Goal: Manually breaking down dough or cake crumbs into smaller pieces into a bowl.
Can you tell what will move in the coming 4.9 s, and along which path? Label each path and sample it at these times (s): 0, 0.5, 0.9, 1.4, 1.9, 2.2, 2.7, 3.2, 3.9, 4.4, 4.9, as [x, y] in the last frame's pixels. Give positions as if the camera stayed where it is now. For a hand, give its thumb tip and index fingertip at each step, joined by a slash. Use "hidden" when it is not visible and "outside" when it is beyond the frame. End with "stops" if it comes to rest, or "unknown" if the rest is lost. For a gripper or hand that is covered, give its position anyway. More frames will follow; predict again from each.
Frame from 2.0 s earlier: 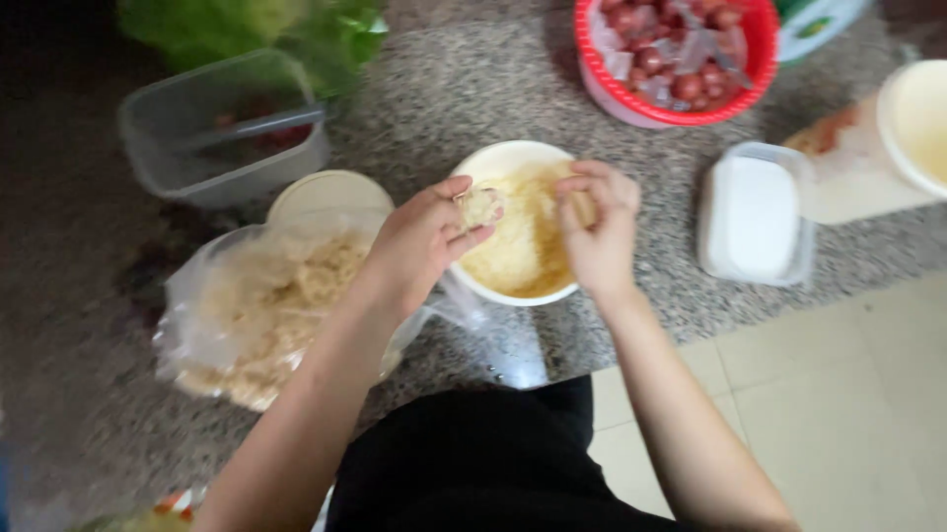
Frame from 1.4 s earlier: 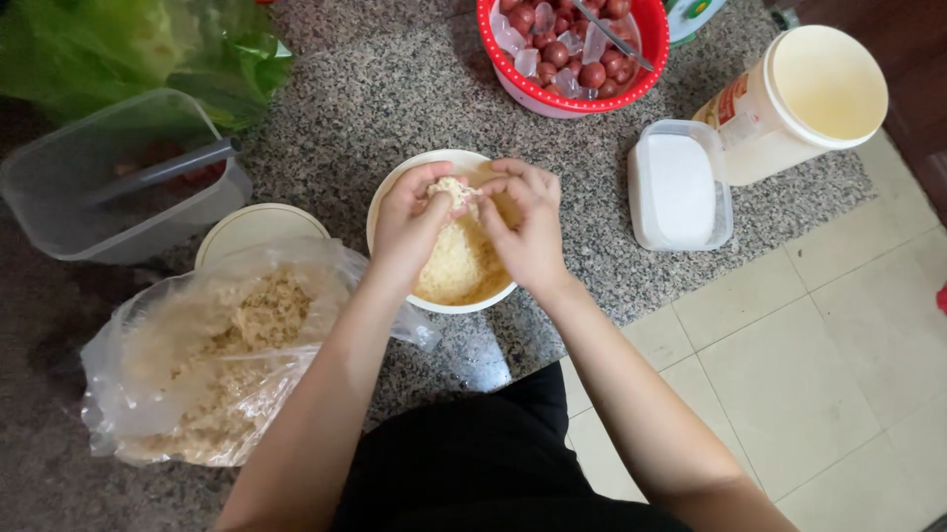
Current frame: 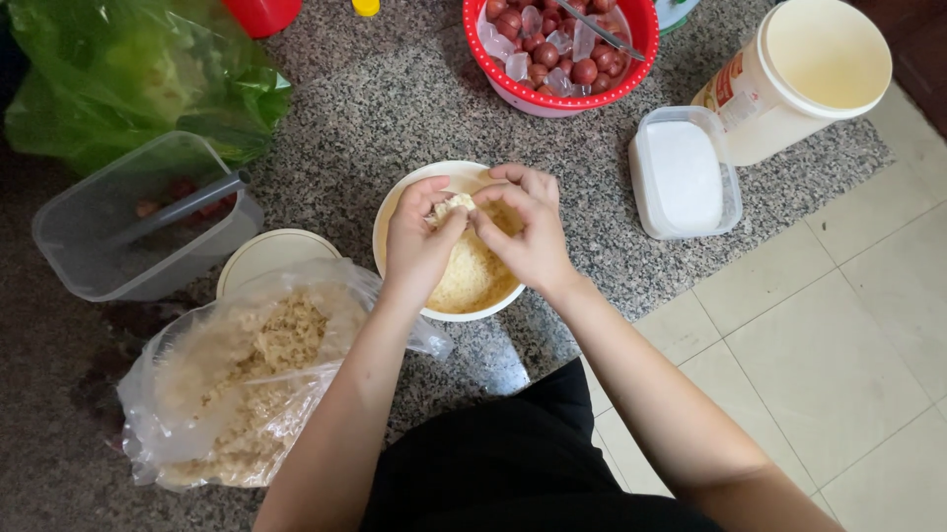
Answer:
clump of pale dough crumbs: [454, 207] [451, 205] [434, 198] [432, 201] [453, 209] [441, 207] [440, 206] [452, 208] [459, 212] [451, 208] [443, 204]
left hand: [462, 209]/[447, 181] [455, 207]/[441, 182] [433, 199]/[423, 178] [436, 201]/[439, 182] [466, 211]/[455, 186] [458, 208]/[448, 185] [460, 208]/[452, 185] [467, 212]/[456, 182] [475, 221]/[465, 187] [467, 214]/[456, 185] [463, 212]/[452, 182]
right hand: [478, 222]/[482, 204] [490, 216]/[491, 209] [497, 212]/[499, 204] [497, 208]/[501, 205] [483, 217]/[485, 207] [490, 217]/[496, 208] [487, 217]/[492, 207] [480, 221]/[484, 210] [490, 219]/[495, 212] stops

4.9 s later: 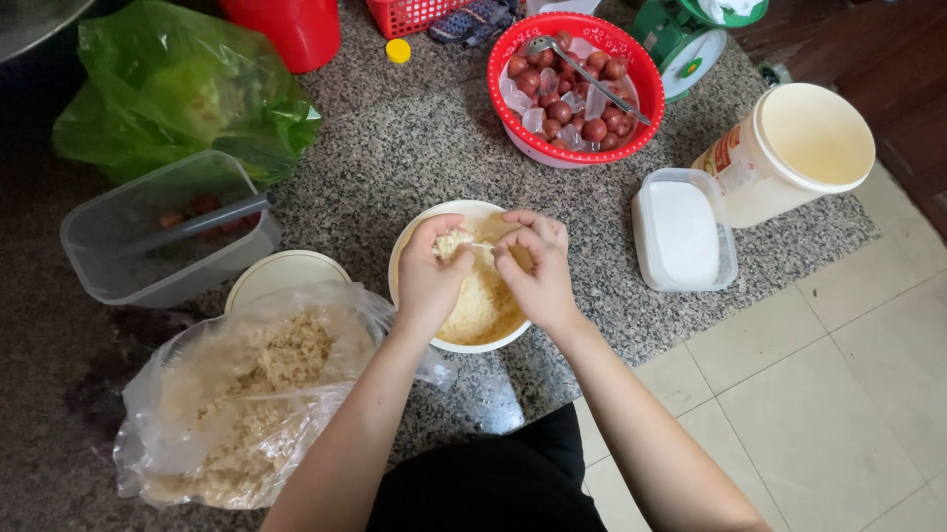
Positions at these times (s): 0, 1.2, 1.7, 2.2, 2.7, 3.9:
clump of pale dough crumbs: [453, 241] [474, 247] [463, 244] stops

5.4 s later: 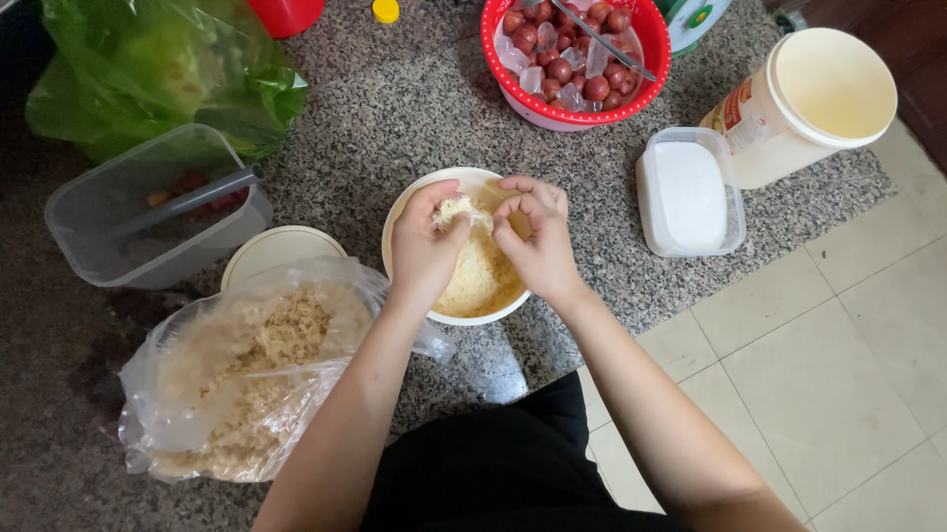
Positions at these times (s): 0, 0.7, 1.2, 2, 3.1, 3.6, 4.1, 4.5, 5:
clump of pale dough crumbs: [456, 208] [441, 209] [477, 219] [477, 221] [460, 213] stops
left hand: [469, 219]/[458, 185] [457, 216]/[450, 187] [482, 224]/[477, 216] [479, 224]/[476, 217] [467, 222]/[450, 177] [459, 216]/[441, 176] [465, 220]/[442, 174] [467, 218]/[449, 180] [464, 216]/[451, 181]

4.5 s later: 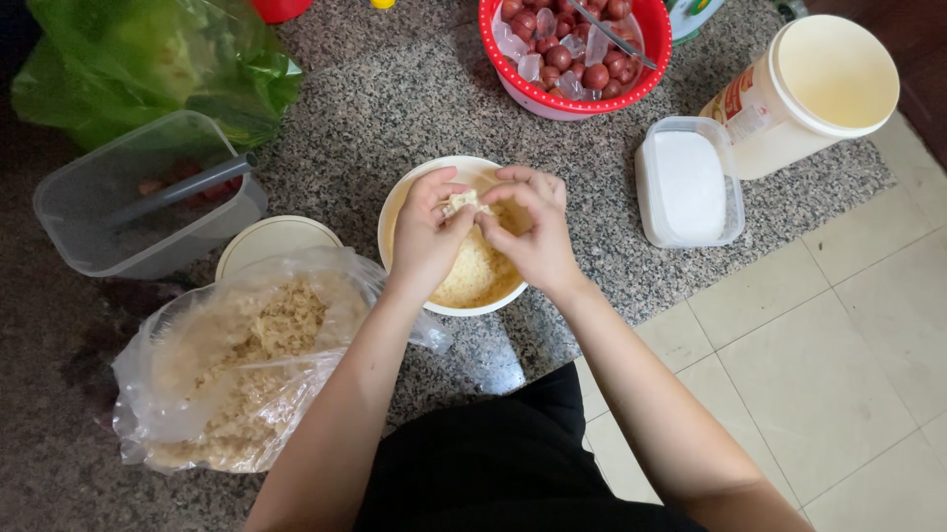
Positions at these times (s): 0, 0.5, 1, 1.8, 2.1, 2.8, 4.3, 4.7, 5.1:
clump of pale dough crumbs: [462, 201] [460, 200] [457, 199] [442, 200] [456, 203] [462, 206] [458, 204] [469, 208] [456, 202]
left hand: [468, 209]/[450, 170] [466, 207]/[452, 171] [467, 207]/[452, 171] [463, 209]/[445, 169] [472, 212]/[457, 172] [473, 211]/[461, 174] [470, 205]/[459, 174] [473, 210]/[468, 179] [462, 200]/[457, 176]
right hand: [484, 224]/[491, 203] [485, 222]/[497, 198] [501, 211]/[506, 209] [500, 214]/[505, 206] [487, 220]/[493, 209] [487, 219]/[491, 208] [500, 219]/[504, 212] [488, 218]/[494, 204] [503, 214]/[506, 207]

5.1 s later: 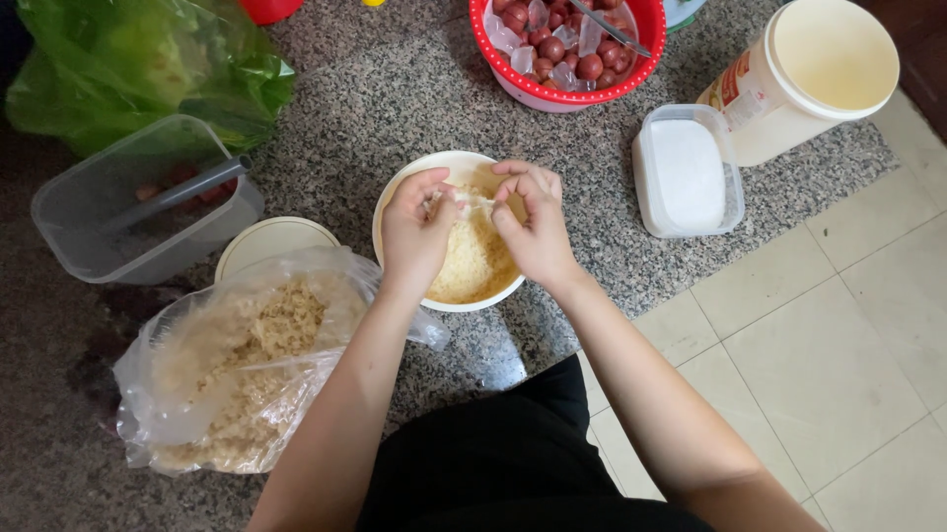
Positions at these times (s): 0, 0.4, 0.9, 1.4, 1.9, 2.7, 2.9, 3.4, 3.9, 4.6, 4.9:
right hand: [497, 210]/[500, 203] [487, 213]/[492, 201] [491, 213]/[495, 207] [487, 216]/[491, 203] [483, 217]/[490, 199] [489, 207]/[492, 195] [479, 224]/[481, 205] [484, 216]/[488, 196] [488, 213]/[488, 206] [491, 213]/[493, 206] [501, 207]/[508, 202]

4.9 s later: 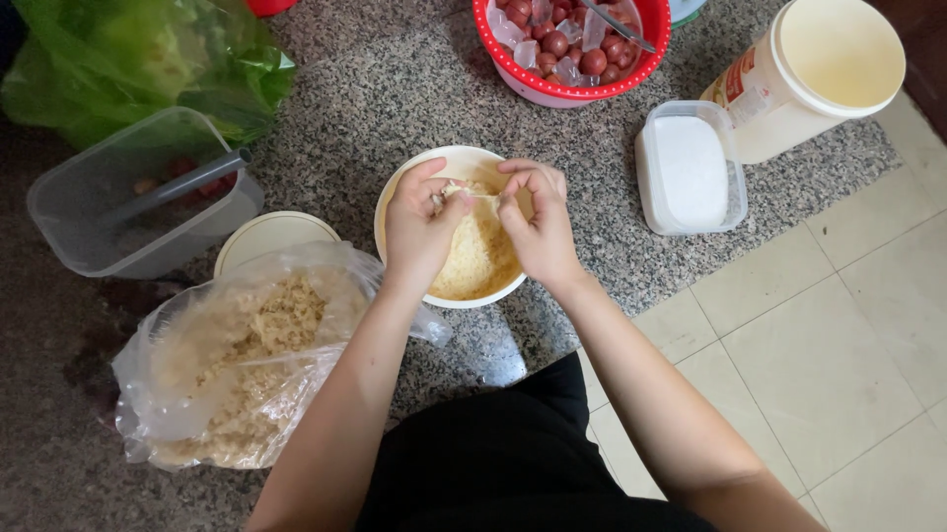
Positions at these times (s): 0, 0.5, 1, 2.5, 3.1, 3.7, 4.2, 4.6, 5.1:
clump of pale dough crumbs: [454, 191] [466, 196] [465, 196] [471, 197] [449, 190] [483, 203] stops
left hand: [466, 196]/[445, 164] [468, 201]/[455, 163] [474, 206]/[459, 169] [474, 203]/[463, 170] [454, 192]/[448, 172] [472, 206]/[471, 194] [482, 214]/[477, 207] stops
right hand: [504, 203]/[511, 198] [488, 210]/[491, 197] [496, 209]/[501, 203] [490, 210]/[494, 194] [501, 204]/[505, 200] [498, 206]/[499, 199] [494, 205]/[497, 199] [493, 208]/[497, 196] [487, 213]/[488, 207]

